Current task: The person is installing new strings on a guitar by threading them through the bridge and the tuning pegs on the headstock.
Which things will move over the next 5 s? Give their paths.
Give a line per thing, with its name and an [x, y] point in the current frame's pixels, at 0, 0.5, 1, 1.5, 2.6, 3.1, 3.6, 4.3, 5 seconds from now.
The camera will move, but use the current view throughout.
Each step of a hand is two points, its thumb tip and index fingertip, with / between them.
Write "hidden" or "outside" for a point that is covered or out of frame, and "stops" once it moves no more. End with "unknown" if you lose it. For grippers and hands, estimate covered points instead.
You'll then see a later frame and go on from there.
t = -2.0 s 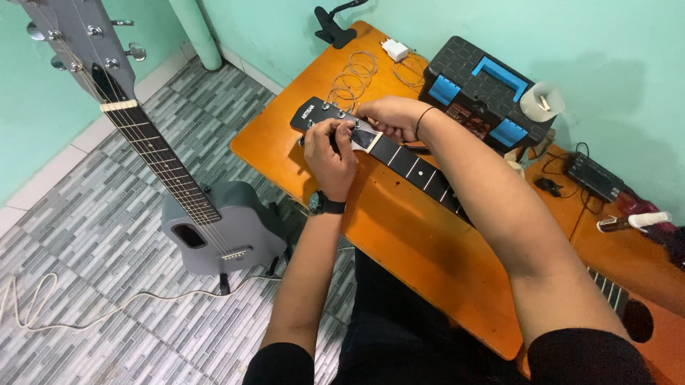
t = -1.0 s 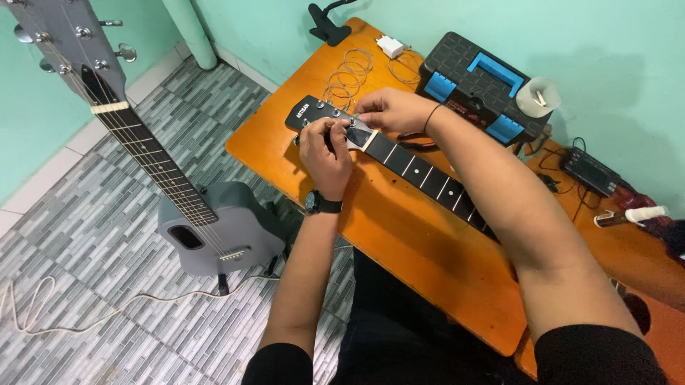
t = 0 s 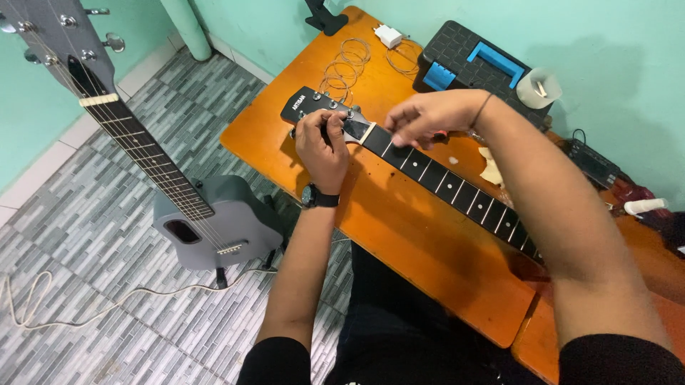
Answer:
thin straight guitar string: [383, 130] [388, 120] [354, 111] [353, 109] [356, 105] [392, 131] [376, 126] [368, 110] [375, 120]
left hand: [334, 116]/[333, 113] [336, 118]/[337, 115] [335, 118]/[335, 116] [334, 118]/[336, 115] [348, 117]/[344, 112] [347, 130]/[353, 118] [349, 134]/[358, 125] [349, 136]/[354, 129] [342, 137]/[350, 133]
right hand: [398, 140]/[393, 144] [413, 110]/[405, 120] [345, 103]/[356, 110] [361, 113]/[352, 111] [363, 95]/[352, 95] [402, 127]/[395, 123] [378, 124]/[384, 123] [374, 96]/[376, 100] [389, 123]/[373, 112]

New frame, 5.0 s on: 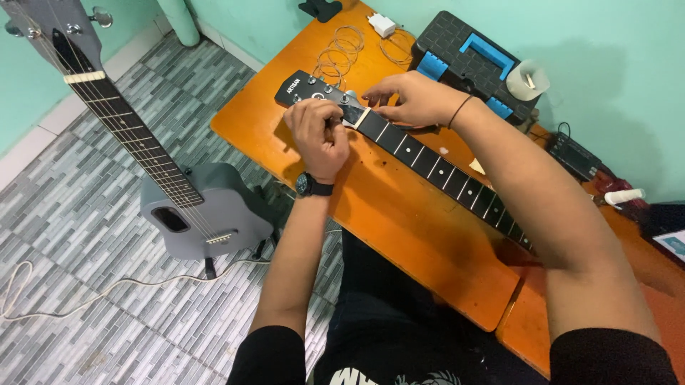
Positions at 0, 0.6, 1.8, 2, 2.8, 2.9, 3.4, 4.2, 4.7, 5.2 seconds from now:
coiled guitar string: hidden hidden [339, 49] [339, 49] [345, 57] [344, 56] [355, 67] [414, 46] [591, 257] [657, 326]
thin straight guitar string: [366, 106] [363, 102] hidden hidden hidden hidden hidden hidden hidden [639, 296]
left hand: [333, 122]/[340, 118] [314, 113]/[318, 108] [306, 113]/[309, 110] [306, 114]/[309, 111] [310, 116]/[314, 111] [311, 116]/[315, 111] [311, 118]/[317, 113] [314, 119]/[320, 117] [579, 246]/[595, 234] [669, 351]/[669, 345]
right hand: [380, 109]/[364, 98] [367, 101]/[359, 101] [338, 91]/[333, 84] [338, 90]/[338, 89] [357, 76]/[352, 70] [356, 84]/[351, 76] [373, 89]/[354, 75] [426, 51]/[425, 38] [622, 259]/[639, 243] [675, 344]/[678, 333]

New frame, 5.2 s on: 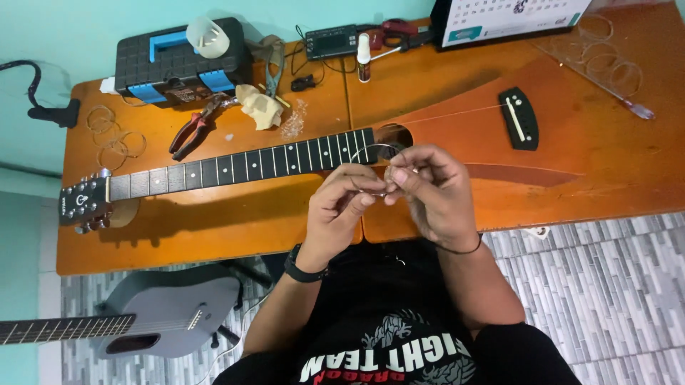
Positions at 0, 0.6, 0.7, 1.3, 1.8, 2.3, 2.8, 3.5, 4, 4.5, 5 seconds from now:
coiled guitar string: [379, 167] [372, 171] [371, 172] [361, 184] [365, 193] [375, 203] [359, 190] [357, 188] [349, 189] [333, 200] [334, 202]
left hand: [368, 192]/[378, 181] [365, 201]/[369, 195] [365, 203]/[371, 196] [355, 208]/[358, 204] [355, 207]/[358, 204] [364, 215]/[365, 214] [335, 205]/[342, 202] [336, 194]/[339, 183] [322, 205]/[335, 211] [296, 185]/[317, 195] [312, 184]/[313, 181]
right hand: [394, 171]/[395, 158] [385, 178]/[382, 171] [383, 179]/[380, 172] [381, 191]/[373, 183] [371, 190]/[370, 184] [363, 188]/[366, 183] [370, 188]/[367, 181] [363, 190]/[369, 187] [366, 187]/[371, 183] [350, 209]/[355, 203] [345, 212]/[347, 206]

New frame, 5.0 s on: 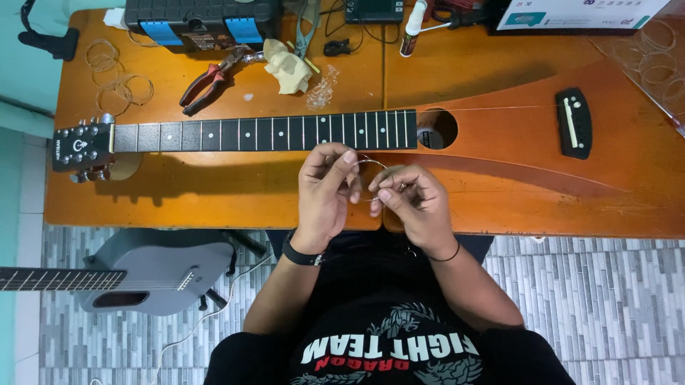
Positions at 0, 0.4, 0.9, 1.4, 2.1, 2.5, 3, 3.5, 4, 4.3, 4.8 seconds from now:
coiled guitar string: [369, 179] [377, 181] [365, 178] [368, 178] [366, 177] [366, 178] [374, 180] [383, 186] [398, 192] [399, 181] [387, 179]
left hand: [350, 156]/[351, 153] [358, 172]/[366, 172] [345, 162]/[359, 165] [345, 165]/[357, 171] [335, 162]/[349, 167] [338, 168]/[353, 171] [356, 179]/[368, 183] [360, 173]/[374, 180] [378, 181]/[377, 162] [381, 174]/[384, 165] [365, 163]/[374, 167]
right hand: [382, 191]/[386, 186] [391, 180]/[391, 181] [386, 195]/[385, 180] [380, 196]/[388, 170] [389, 192]/[390, 188] [370, 198]/[373, 193] [377, 184]/[382, 184] [420, 176]/[406, 165] [416, 185]/[398, 167] [460, 184]/[427, 169] [389, 199]/[388, 193]

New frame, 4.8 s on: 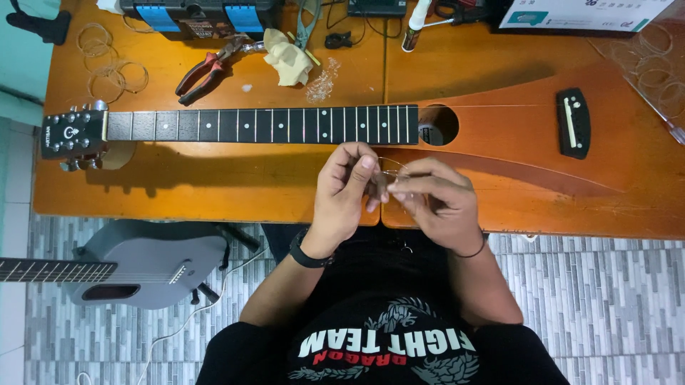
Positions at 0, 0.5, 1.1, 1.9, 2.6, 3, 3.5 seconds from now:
coiled guitar string: [390, 174] [397, 168] [389, 171] [387, 174] [402, 184] [416, 188] [416, 159]
left hand: [367, 158]/[377, 161] [372, 164]/[374, 154] [373, 164]/[381, 162] [388, 179]/[394, 177] [372, 177]/[400, 169] [396, 183]/[399, 162] [375, 180]/[374, 146]
right hand: [391, 195]/[390, 189] [465, 168]/[422, 175] [389, 188]/[382, 179] [383, 185]/[384, 159] [415, 167]/[411, 140] [451, 151]/[464, 113] [439, 151]/[443, 120]

